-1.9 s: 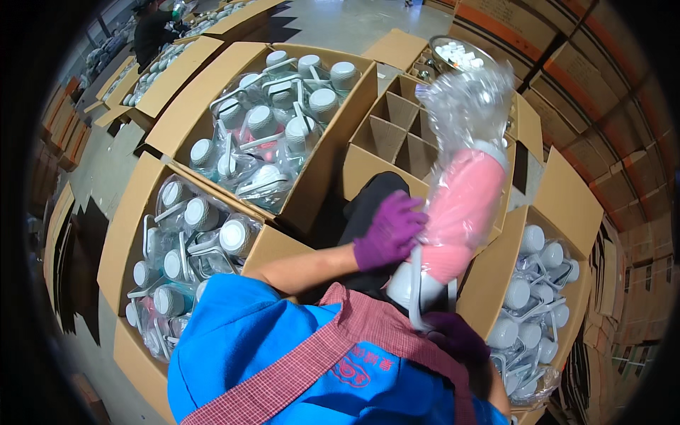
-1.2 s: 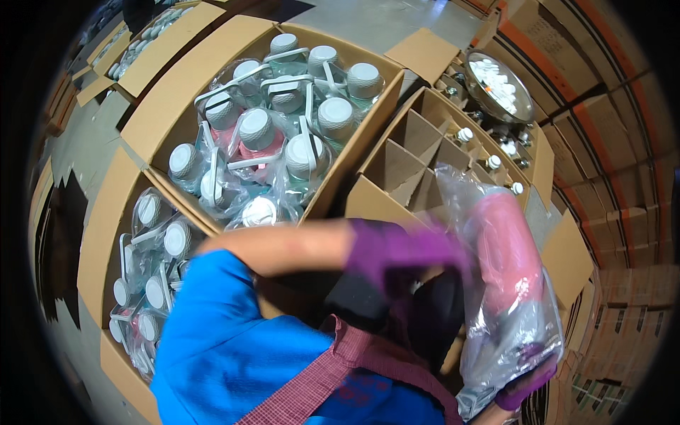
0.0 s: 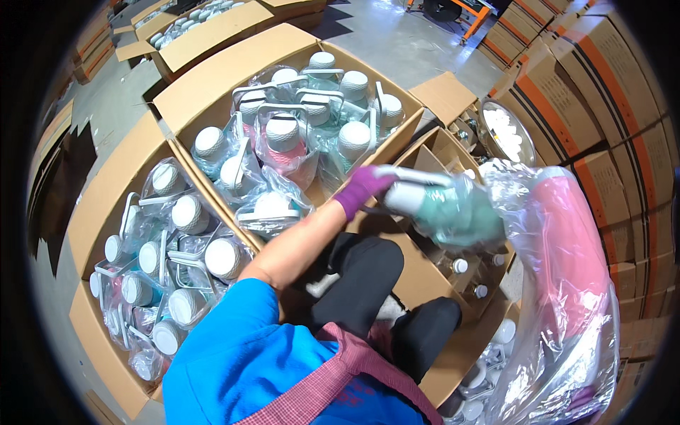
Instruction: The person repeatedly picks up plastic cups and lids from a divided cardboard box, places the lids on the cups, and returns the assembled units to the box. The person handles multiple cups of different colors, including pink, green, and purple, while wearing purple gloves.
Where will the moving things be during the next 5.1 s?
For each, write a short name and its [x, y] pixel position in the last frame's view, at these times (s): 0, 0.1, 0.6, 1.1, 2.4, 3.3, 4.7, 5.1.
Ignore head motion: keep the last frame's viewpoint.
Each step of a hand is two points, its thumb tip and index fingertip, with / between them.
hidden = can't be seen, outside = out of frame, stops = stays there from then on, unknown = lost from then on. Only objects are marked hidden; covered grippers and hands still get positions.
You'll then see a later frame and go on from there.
pink thermos jug: [568, 266] [543, 228] [335, 142] [311, 159] [309, 179] stops
clear plastic bag: [558, 303] [541, 263] [326, 154] [306, 162] [310, 171] stops
green thermos jug: [448, 210] [450, 209] [458, 194] [458, 194] [479, 327] [480, 277] [455, 313] [459, 299]
clear plastic bag: [467, 210] [462, 220] [507, 335] stops
round white lid with black center: hidden hidden hidden [511, 222] [548, 287] [507, 248] [438, 200] [438, 200]
silver glass flask liner: hidden hidden hidden hidden hidden hidden [513, 256] [486, 274]
left hand: [397, 185]/[390, 176] [402, 210]/[399, 162] [297, 170]/[297, 159] [288, 170]/[286, 158] [380, 386]/[410, 390] [520, 209]/[511, 205] [531, 242]/[528, 236] [434, 169]/[433, 151]
right hand: [576, 394]/[590, 375] [569, 337]/[573, 312] [395, 75]/[370, 97] [343, 133]/[337, 139] [550, 272]/[535, 265] [538, 245]/[524, 231] [543, 262]/[520, 244] [461, 222]/[454, 213]

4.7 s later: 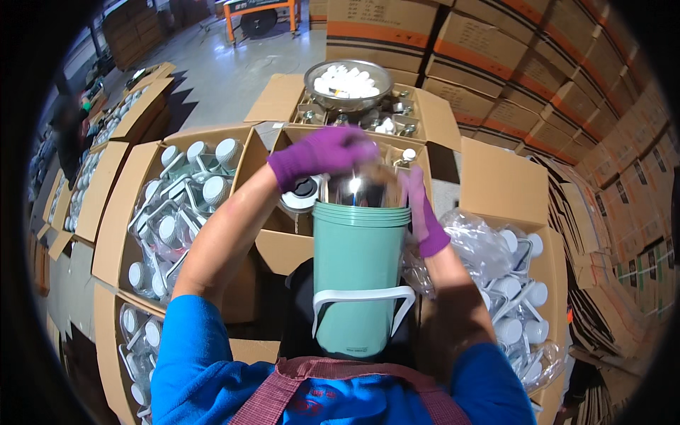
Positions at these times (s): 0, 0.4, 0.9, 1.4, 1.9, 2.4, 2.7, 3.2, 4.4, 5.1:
green thermos jug: [358, 276] [364, 258] [364, 258] [364, 258] [358, 266] [351, 264] [357, 268] [359, 267] [411, 356] [393, 309]
clear plastic bag: [465, 246] [465, 246] [465, 246] [465, 246] [465, 246] [465, 246] [465, 246] [465, 246] [465, 246] [443, 274]
round white lid with black center: [301, 192] [301, 192] [319, 150] [333, 99] [370, 196] [357, 198] [361, 203] [374, 200] [485, 338] [424, 262]
silver glass flask liner: [361, 186] [364, 219] [364, 219] [364, 219] hidden hidden hidden hidden hidden hidden
left hand: [366, 159]/[369, 154] [281, 169]/[273, 155] [305, 151]/[304, 145] [323, 128]/[303, 103] [356, 229]/[365, 177] [345, 207]/[346, 188] [317, 182]/[336, 187] [334, 189]/[352, 181] [452, 322]/[465, 273] [342, 294]/[353, 274]
right hand: [416, 160]/[385, 164] [347, 186]/[340, 183] [341, 169]/[348, 168] [385, 128]/[363, 155] [405, 202]/[393, 169] [363, 236]/[374, 178] [407, 176]/[370, 168] [386, 191]/[369, 195] [499, 321]/[502, 321] [474, 264]/[471, 255]

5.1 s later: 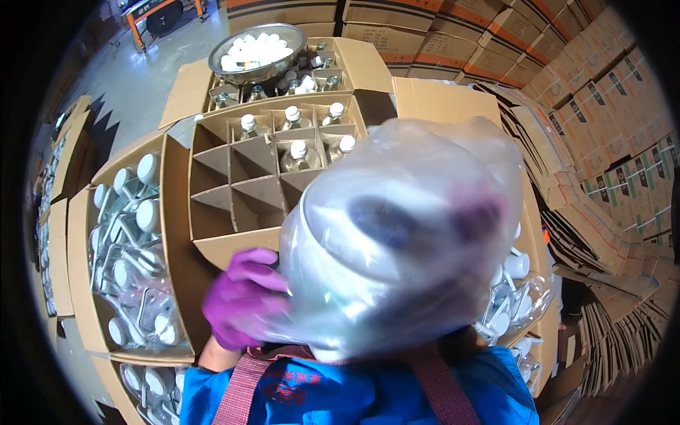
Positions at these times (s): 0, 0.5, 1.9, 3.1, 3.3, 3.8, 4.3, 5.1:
green thermos jug: [356, 282] [306, 253] [488, 398] hidden hidden hidden hidden hidden
clear plastic bag: [398, 234] [300, 245] [484, 399] hidden hidden hidden hidden hidden
round white lid with black center: [372, 228] [283, 212] hidden hidden hidden hidden hidden hidden
pink thermos jug: hidden hidden outside [347, 319] [316, 338] [304, 270] [322, 221] [320, 236]
clear plastic bag: hidden hidden outside [329, 196] [235, 88] [211, 195] stops
round white lid with black center: hidden hidden hidden [313, 169] [294, 244] [295, 201] [319, 163] [346, 164]
silver glass flask liner: [300, 158] [300, 158] [300, 158] [300, 158] [300, 158] [300, 158] [300, 158] [296, 142]
left hand: [281, 308]/[286, 279] [305, 330]/[300, 321] [411, 325]/[425, 315] [278, 137]/[297, 136] [106, 138]/[126, 107] [240, 194]/[261, 167] [276, 135]/[294, 118] [302, 141]/[304, 119]
right hand: [432, 212]/[426, 202] [330, 383]/[328, 360] [488, 418]/[496, 416] [396, 403]/[385, 381] [375, 194]/[350, 139] [315, 187]/[297, 172] [365, 136]/[331, 129] [378, 150]/[370, 149]

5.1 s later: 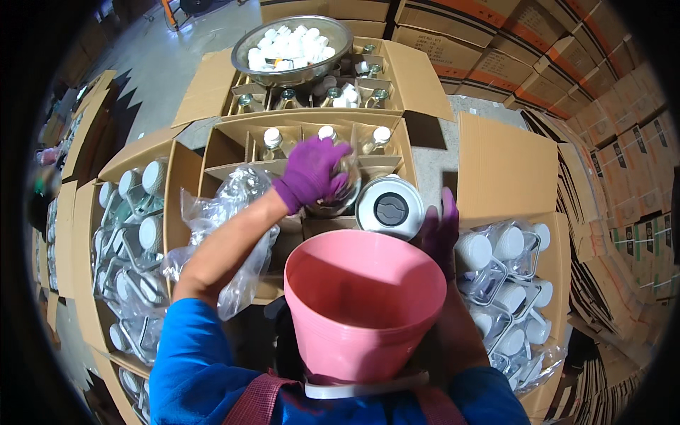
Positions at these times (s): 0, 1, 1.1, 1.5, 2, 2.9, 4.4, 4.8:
pink thermos jug: [361, 313] [361, 313] [361, 313] [361, 313] [351, 370] [337, 381] [395, 402] [317, 377]
clear plastic bag: [228, 234] [228, 234] [228, 234] [228, 234] [228, 234] [228, 234] [228, 234] [210, 250]
round white lid with black center: [390, 209] [383, 208] [371, 200] [461, 173] [363, 318] [333, 331] [477, 351] [406, 312]
silver glass flask liner: [335, 183] [352, 344] [348, 342] [348, 342] hidden hidden hidden hidden
left hand: [341, 177]/[347, 151] [307, 271]/[347, 256] [323, 147]/[341, 126] [363, 254]/[426, 202] [307, 389]/[333, 318] [234, 319]/[267, 304] outside [295, 175]/[256, 160]
right hand: [431, 202]/[420, 193] [383, 223]/[382, 192] [376, 205]/[377, 174] [371, 174]/[358, 140] [456, 250]/[362, 244] [421, 330]/[383, 242] [486, 411]/[489, 382] [415, 255]/[393, 230]

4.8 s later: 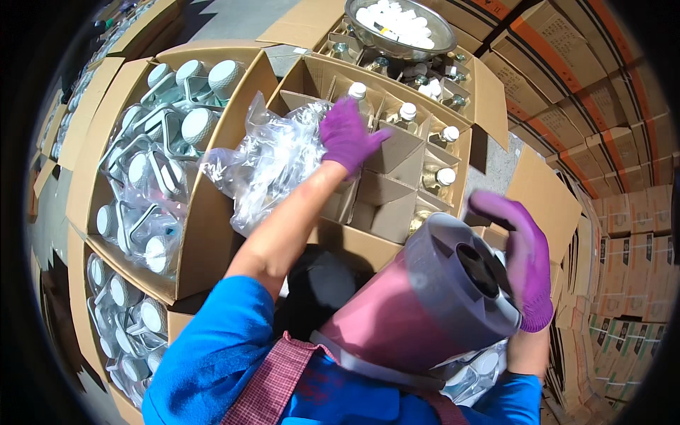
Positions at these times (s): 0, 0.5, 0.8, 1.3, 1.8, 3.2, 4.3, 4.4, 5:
pink thermos jug: [398, 308] [383, 327] [384, 326] [411, 368] [505, 416] [518, 416] hidden hidden hidden
clear plastic bag: [271, 159] [386, 168] [418, 246] [409, 292] [466, 417] [508, 423] hidden hidden hidden
round white lid with black center: [467, 276] [450, 269] [442, 230] [462, 279] [576, 350] hidden hidden hidden hidden
purple thermos jug: [490, 271] [490, 271] [490, 271] [490, 271] hidden [523, 273] [382, 308] [367, 314] [417, 265]
clear plastic bag: hidden hidden hidden [490, 371] hidden [533, 302] [529, 316] stops
round white lid with black center: hidden hidden hidden hidden hidden [557, 295] [418, 227] [399, 230] [438, 204]
left hand: [382, 130]/[352, 100] [349, 220]/[370, 215] [300, 343]/[310, 327] [335, 339]/[340, 328] [516, 384]/[551, 367] [457, 222]/[458, 216] [326, 394]/[359, 375] [337, 381]/[377, 342] [461, 188]/[470, 147]
right hand: [499, 228]/[489, 203] [434, 232]/[447, 204] [409, 337]/[432, 318] [329, 418]/[347, 405] outside outside/[537, 424] [461, 210]/[448, 200] [441, 217]/[431, 205] [521, 235]/[492, 190]

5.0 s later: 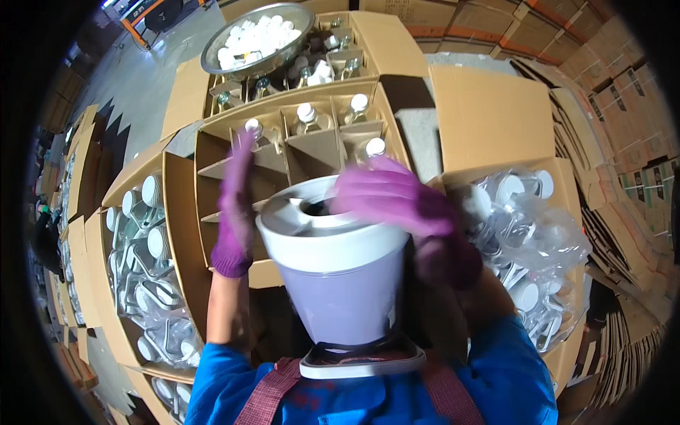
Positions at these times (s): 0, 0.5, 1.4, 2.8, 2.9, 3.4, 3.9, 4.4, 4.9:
purple thermos jug: [342, 285] [335, 281] outside [339, 352] [339, 352] [356, 368] [346, 372] [344, 369] [348, 382]
round white lid with black center: [329, 218] [279, 173] [237, 291] [201, 129] [263, 251] [352, 309] [335, 334] [334, 331] [337, 354]
silver glass flask liner: hidden hidden [285, 313] [334, 320] [334, 320] hidden hidden hidden hidden
left hand: [244, 258]/[290, 165] [239, 148]/[263, 147] [153, 123]/[215, 48] [180, 182]/[163, 152] [243, 290]/[219, 230] [352, 373]/[336, 311] [210, 288]/[283, 256] [293, 346]/[302, 277] [274, 332]/[289, 268]
right hand: [419, 207]/[369, 170] [369, 177]/[371, 179] [422, 130]/[337, 97] [346, 142]/[327, 184] [446, 169]/[375, 181] [386, 367]/[388, 275] [411, 363]/[389, 288] [424, 249]/[354, 258] [491, 271]/[350, 221]

